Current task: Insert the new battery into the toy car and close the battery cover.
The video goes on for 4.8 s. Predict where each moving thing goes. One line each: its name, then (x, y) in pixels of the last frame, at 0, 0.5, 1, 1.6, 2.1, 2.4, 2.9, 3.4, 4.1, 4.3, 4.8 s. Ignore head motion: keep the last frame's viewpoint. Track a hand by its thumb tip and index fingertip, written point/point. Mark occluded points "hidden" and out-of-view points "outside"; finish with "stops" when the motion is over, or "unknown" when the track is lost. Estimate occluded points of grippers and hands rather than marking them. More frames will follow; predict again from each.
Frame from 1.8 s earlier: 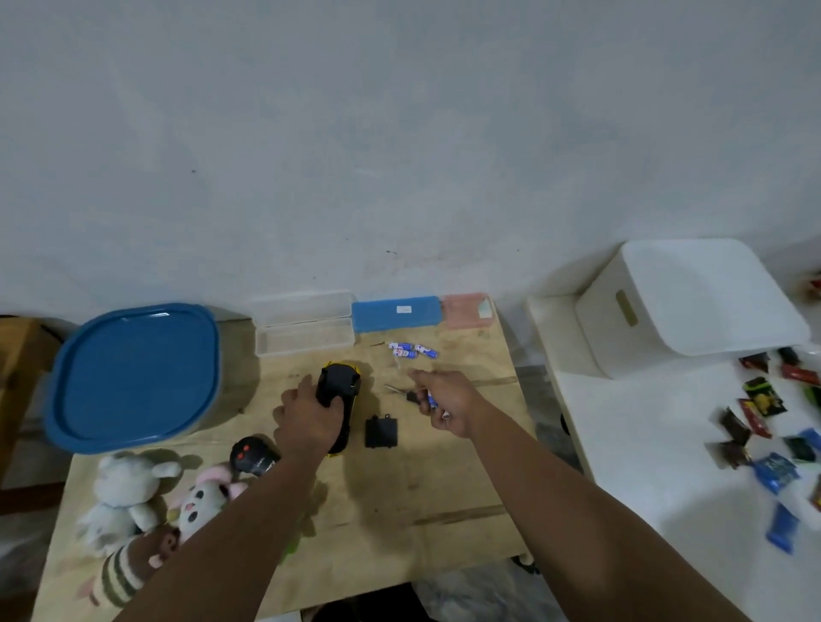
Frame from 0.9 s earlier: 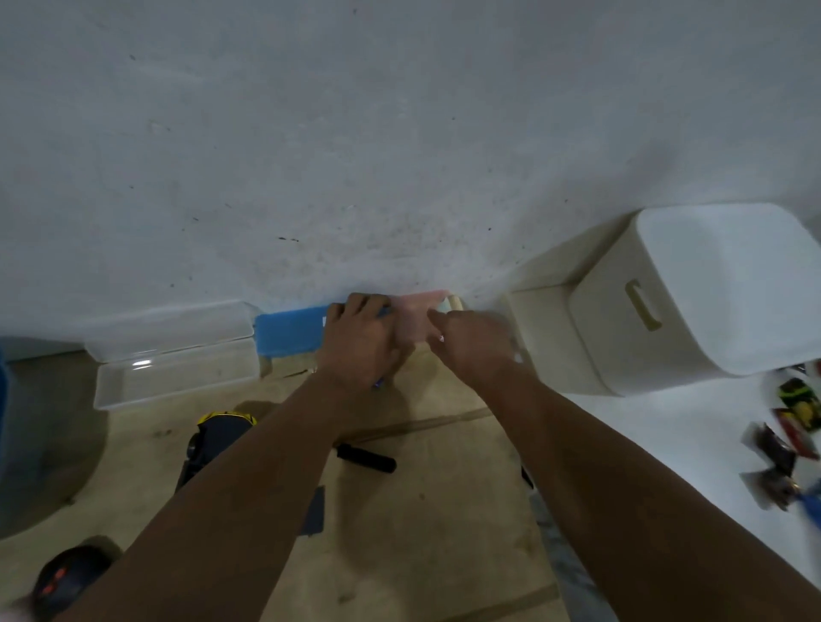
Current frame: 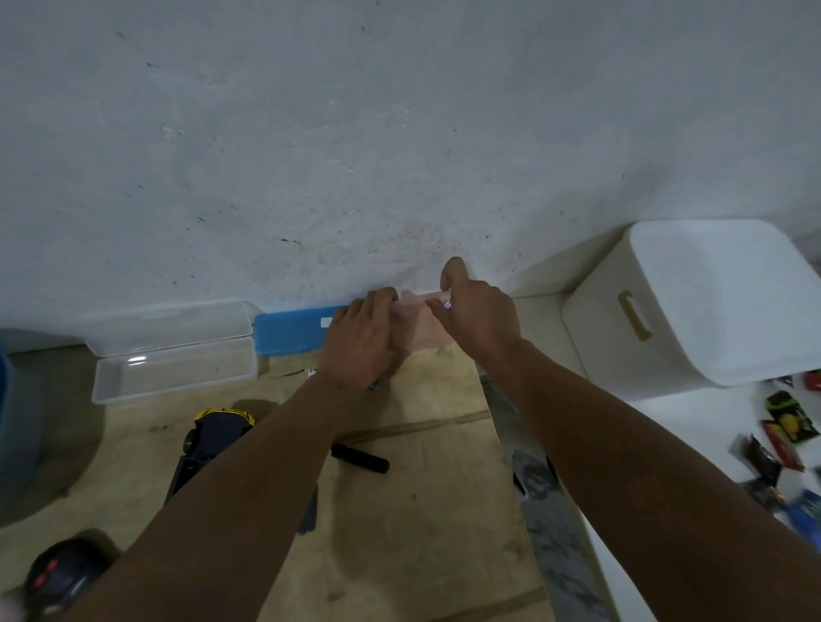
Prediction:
black and yellow toy car: (209, 454) (209, 454) (209, 454) (209, 454) (209, 454) (209, 454) (219, 496) (144, 513) outside outside outside
bunch of blue and white batteries: (446, 303) (426, 324) (410, 328) (413, 314) stops
blue and white battery: (337, 389) (337, 389) (337, 389) (337, 389) (337, 389) (337, 389) (337, 389) (327, 398) outside outside (33, 449)
left hand: (400, 338)/(391, 302) (407, 352)/(394, 303) (410, 348)/(388, 313) (398, 351)/(391, 319) (400, 348)/(393, 317) (358, 345)/(347, 320) (263, 474)/(210, 444) (224, 491)/(189, 466) outside outside/(12, 432) outside/(104, 424)
right hand: (431, 295)/(451, 287) (417, 326)/(416, 315) (419, 334)/(409, 322) (437, 343)/(433, 333) (437, 346)/(429, 338) (426, 352)/(412, 330) (363, 386)/(360, 383) (332, 403)/(331, 391) outside outside (15, 461)/(87, 407)

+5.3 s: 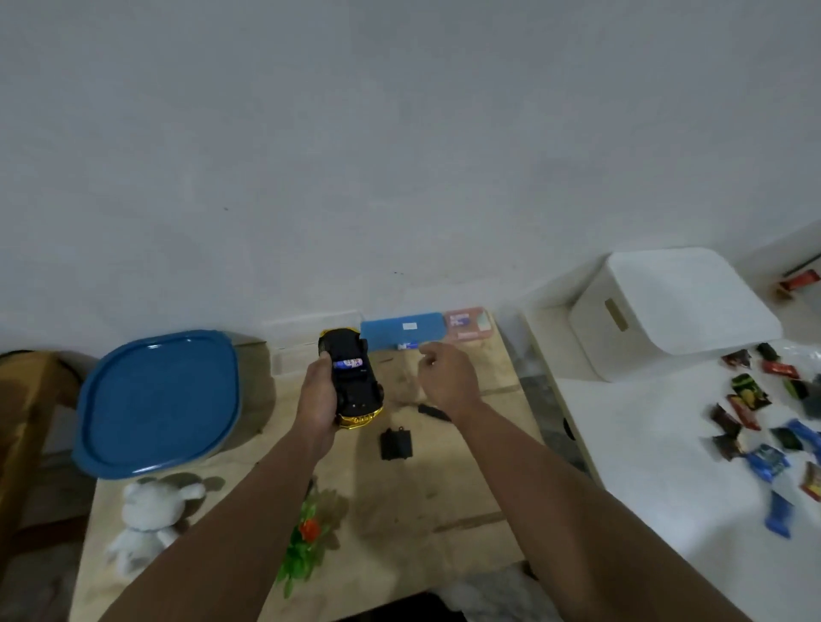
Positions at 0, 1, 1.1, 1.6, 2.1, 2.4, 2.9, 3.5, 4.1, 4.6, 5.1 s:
black and yellow toy car: (351, 378) (354, 383) (350, 394) (323, 417) (351, 359) (352, 351) (350, 355) (331, 365) (289, 395) (313, 406) (331, 424)
blue and white battery: (348, 364) (350, 363) (350, 361) (352, 352) (354, 343) (348, 347) (344, 356) (330, 354) (308, 358) (323, 373) (328, 410)
blue and white battery: (419, 361) (366, 342) (344, 357) (349, 354) (353, 351) (349, 355) (345, 364) (331, 363) (313, 367) (326, 381) (331, 418)
blue and white battery: (408, 345) (408, 345) (408, 345) (408, 345) (408, 345) (408, 345) (406, 357) (356, 338) (309, 384) (328, 392) (333, 427)
left hand: (327, 356)/(348, 359) (328, 350)/(351, 356) (331, 349)/(357, 357) (312, 365)/(341, 375) (331, 330)/(354, 337) (328, 338)/(351, 339) (329, 349)/(347, 351) (313, 351)/(332, 348) (284, 357)/(326, 355) (304, 369)/(335, 367) (313, 406)/(331, 408)
right hand: (428, 360)/(420, 348) (365, 350)/(361, 332) (346, 363)/(340, 347) (336, 389)/(327, 374) (389, 363)/(371, 348) (413, 368)/(406, 354) (418, 364)/(409, 350) (356, 339)/(356, 323) (318, 378)/(330, 368) (411, 396)/(405, 387) (401, 449)/(408, 426)

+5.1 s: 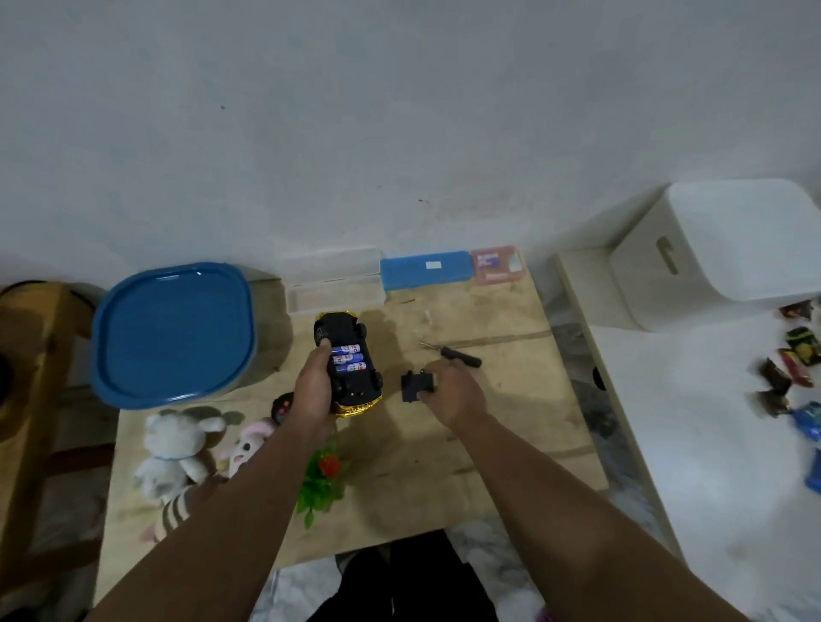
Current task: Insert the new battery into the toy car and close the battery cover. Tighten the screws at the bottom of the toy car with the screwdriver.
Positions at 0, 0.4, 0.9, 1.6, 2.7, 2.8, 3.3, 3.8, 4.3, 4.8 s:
black and yellow toy car: (348, 363) (346, 363) (343, 371) (337, 367) (322, 360) (323, 359) (323, 361) (331, 367) (343, 374) (345, 377)
black battery cover: (416, 385) (414, 388) (415, 393) (342, 347) (322, 348) (323, 351) (322, 355) (328, 364) (342, 370) (342, 375)
left hand: (329, 345)/(348, 347) (327, 346)/(348, 347) (323, 353)/(341, 354) (318, 332)/(358, 349) (299, 327)/(347, 333) (298, 326)/(345, 330) (298, 327)/(345, 333) (305, 328)/(357, 339) (327, 336)/(366, 344) (333, 347)/(358, 353)
right hand: (421, 392)/(429, 370) (421, 397)/(423, 385) (426, 379)/(422, 383) (364, 321)/(362, 325) (345, 322)/(338, 326) (341, 322)/(337, 325) (341, 327)/(339, 331) (344, 331)/(341, 333) (354, 340)/(350, 337) (354, 350)/(359, 350)

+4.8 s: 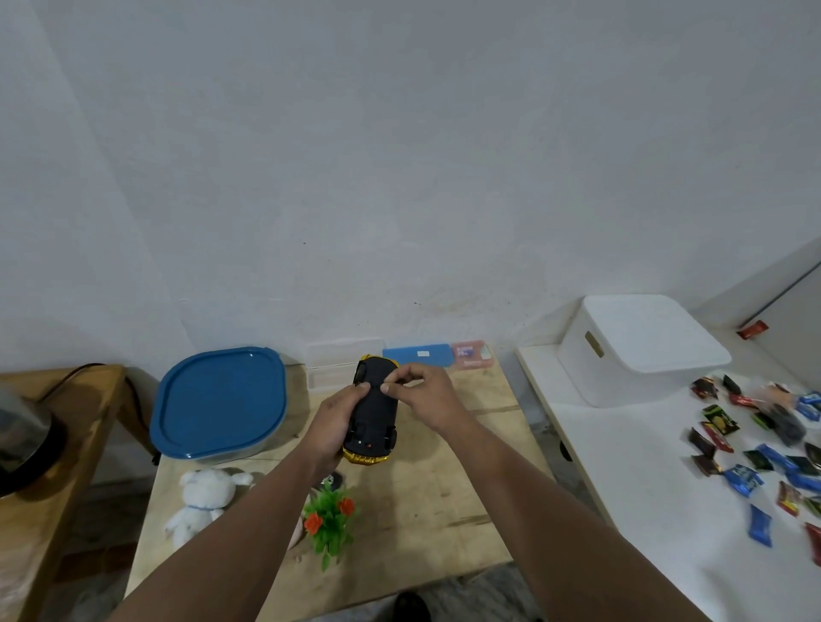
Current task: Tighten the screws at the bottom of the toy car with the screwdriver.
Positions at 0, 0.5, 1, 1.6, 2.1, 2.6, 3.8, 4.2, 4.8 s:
black and yellow toy car: (372, 410) (380, 421) (404, 409) (375, 418) (358, 410) (362, 405) (370, 402) stops
black battery cover: (373, 404) (381, 416) (407, 405) (376, 414) (360, 408) (364, 403) (371, 400) stops
black-handled screwdriver: hidden hidden hidden (434, 416) (428, 391) (397, 398) (400, 397) (402, 395) (402, 389)
left hand: (367, 386)/(381, 395) (379, 402)/(386, 408) (400, 393)/(406, 398) (370, 403)/(371, 409) (353, 399)/(358, 400) (355, 388)/(359, 392) (362, 386)/(367, 388) (365, 384)/(368, 384) (365, 382)/(372, 383)
right hand: (381, 387)/(386, 385) (396, 405)/(388, 397) (423, 395)/(413, 384) (442, 424)/(432, 410) (428, 397)/(424, 393) (400, 402)/(378, 384) (400, 402)/(381, 384) (403, 397)/(383, 379) (406, 393)/(386, 374)

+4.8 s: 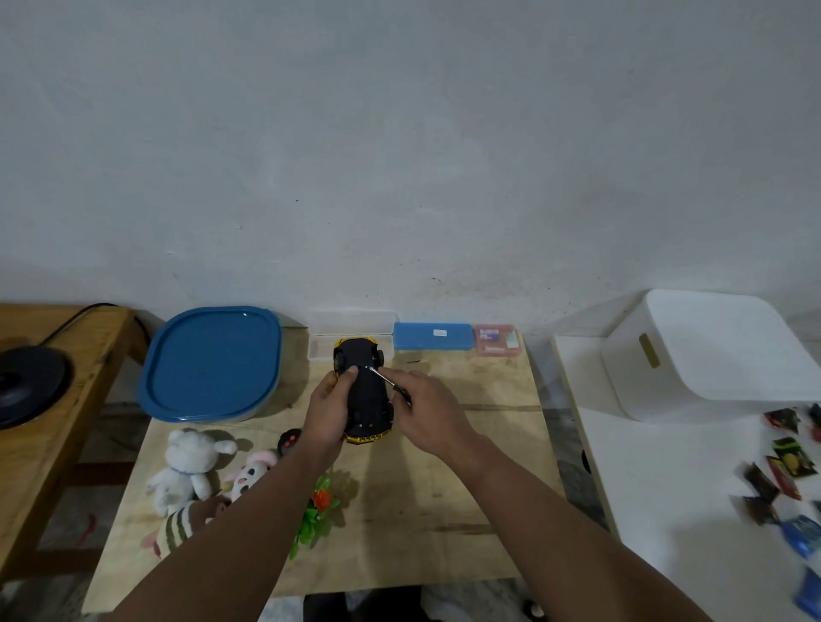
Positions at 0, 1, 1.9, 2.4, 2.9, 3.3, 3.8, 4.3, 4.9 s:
right hand: (396, 393)/(378, 367) (405, 402)/(386, 375) (405, 397)/(389, 369) (405, 398)/(395, 381) (400, 399)/(389, 381) stops

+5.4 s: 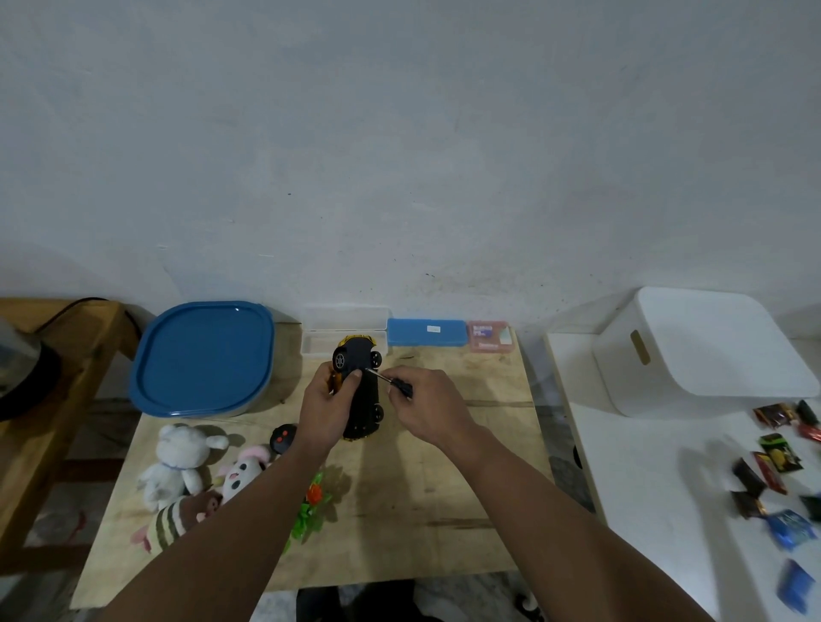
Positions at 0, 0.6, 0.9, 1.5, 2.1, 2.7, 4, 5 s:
black and yellow toy car: (359, 387) (360, 389) (360, 388) (359, 392) (357, 397) (352, 404) (352, 406) (355, 396)
black battery cover: (364, 387) (365, 390) (365, 389) (364, 392) (362, 398) (358, 404) (359, 406) (362, 396)
left hand: (355, 370)/(356, 365) (357, 374)/(357, 371) (356, 372)/(356, 369) (355, 375)/(357, 373) (353, 380)/(354, 377) (349, 385)/(350, 384) (351, 388)/(351, 383) (351, 378)/(353, 371)
right hand: (391, 385)/(380, 373) (394, 382)/(389, 384) (391, 379)/(390, 383) (390, 387)/(396, 380) (389, 378)/(391, 383) (387, 381)/(395, 385) (382, 371)/(400, 387) (385, 378)/(399, 375)

